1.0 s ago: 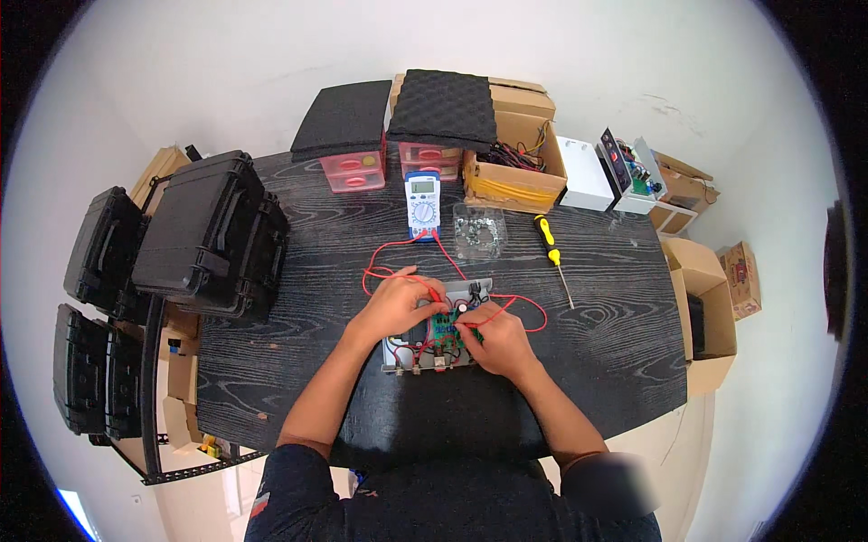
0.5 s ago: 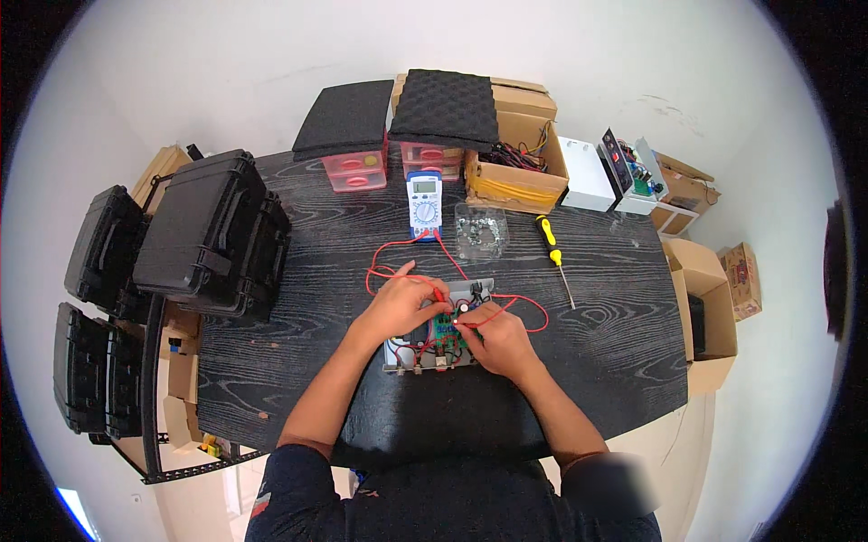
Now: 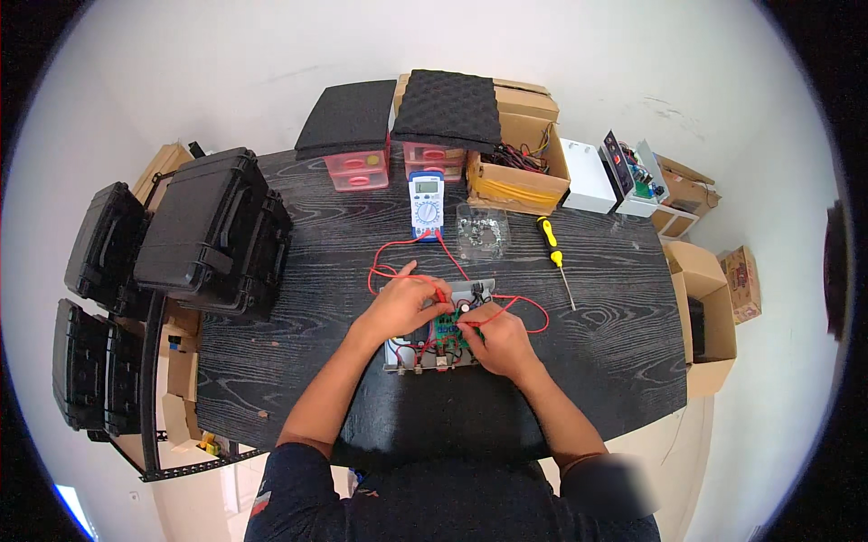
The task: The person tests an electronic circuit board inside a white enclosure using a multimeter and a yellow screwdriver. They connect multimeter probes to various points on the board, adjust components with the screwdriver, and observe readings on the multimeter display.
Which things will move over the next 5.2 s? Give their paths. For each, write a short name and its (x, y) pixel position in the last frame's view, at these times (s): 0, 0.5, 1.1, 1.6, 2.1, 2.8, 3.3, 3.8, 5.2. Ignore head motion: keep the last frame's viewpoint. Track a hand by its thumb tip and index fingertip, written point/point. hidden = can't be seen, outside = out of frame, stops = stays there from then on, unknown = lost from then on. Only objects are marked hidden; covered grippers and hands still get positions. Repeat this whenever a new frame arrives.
red multimeter probe: (475, 324) (476, 336) (472, 354) stops
left hand: (447, 310)/(444, 305) (441, 320)/(438, 314) (440, 328)/(438, 322) (440, 327)/(438, 321) (440, 328)/(438, 323) (442, 328)/(440, 322) stops
right hand: (463, 328)/(466, 322) (464, 342)/(466, 335) (460, 357)/(459, 348) stops

